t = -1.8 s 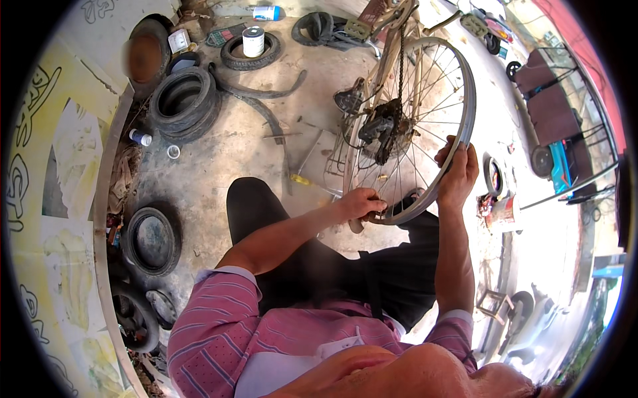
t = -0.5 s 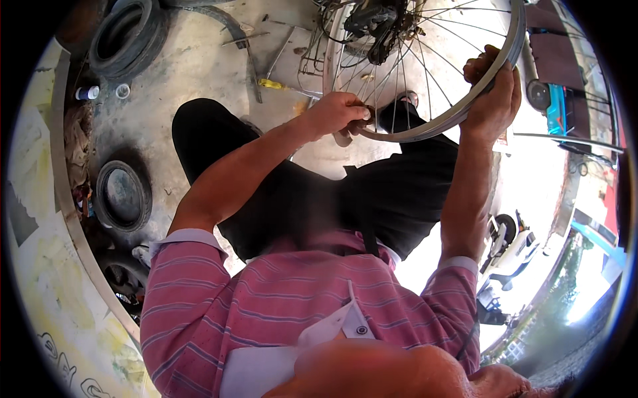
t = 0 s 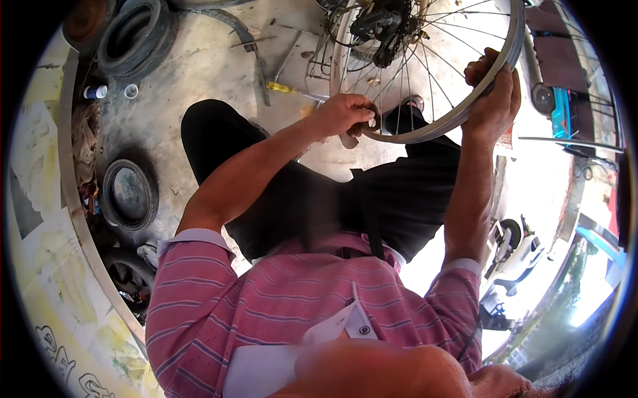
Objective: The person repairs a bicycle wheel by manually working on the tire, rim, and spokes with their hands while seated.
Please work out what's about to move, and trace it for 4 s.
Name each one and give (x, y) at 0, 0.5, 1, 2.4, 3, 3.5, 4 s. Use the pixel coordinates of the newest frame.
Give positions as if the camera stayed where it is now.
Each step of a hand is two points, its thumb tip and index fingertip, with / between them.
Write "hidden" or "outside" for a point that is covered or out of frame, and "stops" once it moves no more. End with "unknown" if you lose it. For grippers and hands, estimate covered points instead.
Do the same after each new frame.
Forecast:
small round metal spoke wrench: (373, 118) (377, 120) (375, 115) (383, 118) (385, 122) (386, 119) (389, 113)
silver spoked bicycle wheel: (418, 28) (420, 28) (421, 29) (423, 23) (413, 28) (430, 25) (432, 34)
left hand: (372, 115)/(375, 116) (377, 113)/(378, 120) (376, 111)/(377, 113) (386, 122)/(381, 114) (379, 119)/(389, 119) (395, 122)/(377, 118) (394, 119)/(386, 117)
right hand: (505, 66)/(484, 52) (505, 66)/(484, 51) (506, 67)/(485, 51) (511, 58)/(490, 46) (507, 47)/(485, 34) (506, 59)/(487, 48) (504, 66)/(484, 54)

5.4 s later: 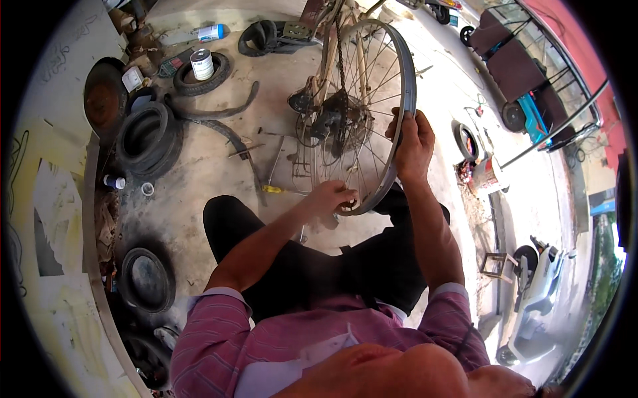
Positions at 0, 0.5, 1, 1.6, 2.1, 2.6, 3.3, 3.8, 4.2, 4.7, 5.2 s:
small round metal spoke wrench: (351, 201) (349, 197) (350, 195) (345, 194) (345, 197) (343, 196) (349, 195) (360, 194) (363, 191) (357, 193) (356, 192)
left hand: (354, 192)/(346, 198) (356, 192)/(349, 198) (357, 195)/(350, 196) (350, 195)/(344, 195) (342, 192)/(347, 195) (338, 191)/(342, 187) (348, 195)/(352, 194) (349, 193)/(364, 188) (357, 193)/(368, 189) (359, 192)/(364, 194) (363, 196)/(357, 194)
right hand: (408, 113)/(394, 115) (410, 115)/(395, 115) (412, 116)/(396, 115) (412, 131)/(395, 128) (412, 130)/(394, 127) (412, 123)/(396, 121) (403, 161)/(387, 154) (406, 149)/(389, 144) (410, 136)/(392, 133) (407, 145)/(390, 142) (403, 154)/(389, 148)

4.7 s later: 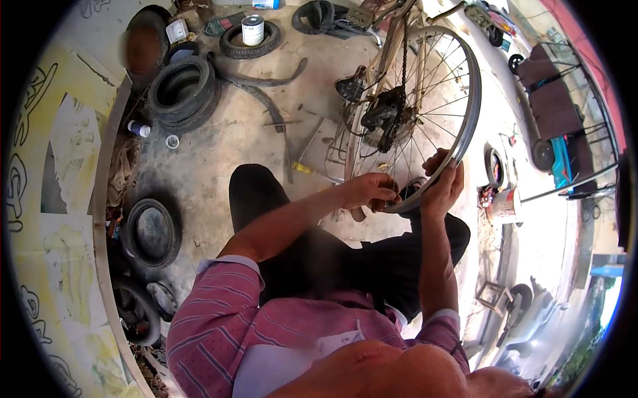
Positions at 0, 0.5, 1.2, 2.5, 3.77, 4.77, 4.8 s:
small round metal spoke wrench: (392, 193) (390, 192) (378, 193) (374, 185) (394, 192) (385, 192) (385, 192)
left hand: (394, 193)/(397, 196) (396, 197)/(390, 194) (384, 201)/(373, 192) (379, 196)/(377, 185) (388, 190)/(398, 191) (391, 194)/(389, 197) (391, 194)/(389, 197)
right hand: (454, 160)/(439, 152) (449, 168)/(436, 158) (425, 192)/(419, 184) (424, 193)/(419, 182) (422, 193)/(417, 183) (415, 200)/(412, 189) (415, 200)/(412, 189)

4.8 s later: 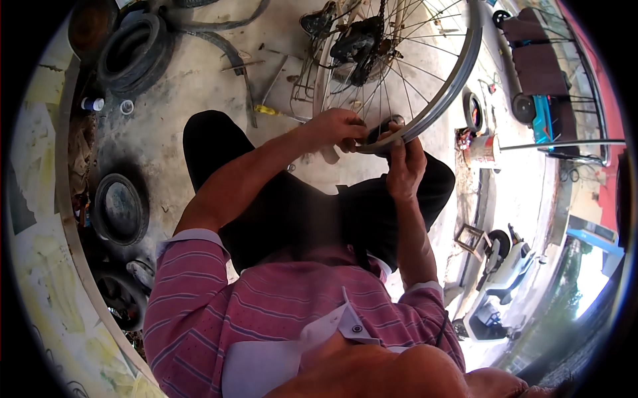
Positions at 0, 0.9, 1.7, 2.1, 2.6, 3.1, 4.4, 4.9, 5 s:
small round metal spoke wrench: (359, 130) (360, 122) (367, 131) (375, 128) (375, 128) (376, 128) (327, 96) (330, 114) (331, 118)
left hand: (367, 132)/(364, 136) (363, 124)/(367, 121) (364, 130)/(371, 130) (367, 130)/(377, 129) (376, 126)/(381, 129) (383, 127)/(373, 132) (326, 101)/(330, 95) (325, 115)/(329, 109) (326, 119)/(331, 113)
right hand: (395, 139)/(391, 128) (378, 147)/(383, 137) (368, 153)/(375, 144) (372, 151)/(381, 142) (373, 149)/(384, 145) (373, 150)/(381, 145) (398, 139)/(405, 135) (421, 119)/(427, 117) (434, 104)/(438, 102)

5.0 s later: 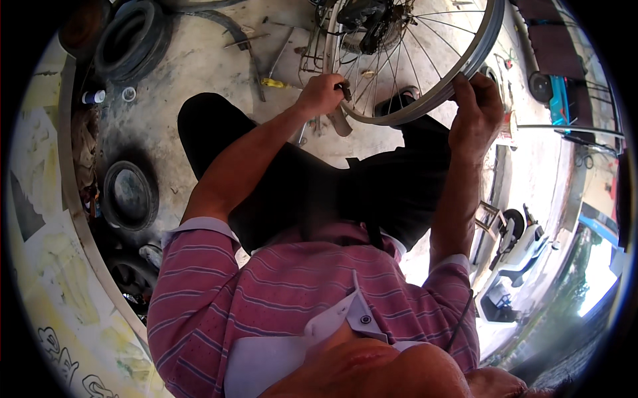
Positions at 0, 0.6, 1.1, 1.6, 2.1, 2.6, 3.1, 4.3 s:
small round metal spoke wrench: (344, 89) (361, 105) (363, 103) (366, 103) (369, 102) (367, 101) (358, 98) (360, 100)
left hand: (339, 89)/(344, 83) (365, 104)/(368, 104) (366, 105)/(370, 101) (371, 103)/(370, 104) (372, 101)/(371, 107) (366, 102)/(362, 100) (355, 102)/(360, 94) (355, 103)/(362, 93)
right hand: (458, 74)/(461, 72) (488, 69)/(480, 59) (368, 128)/(376, 118) (370, 124)/(376, 115) stops

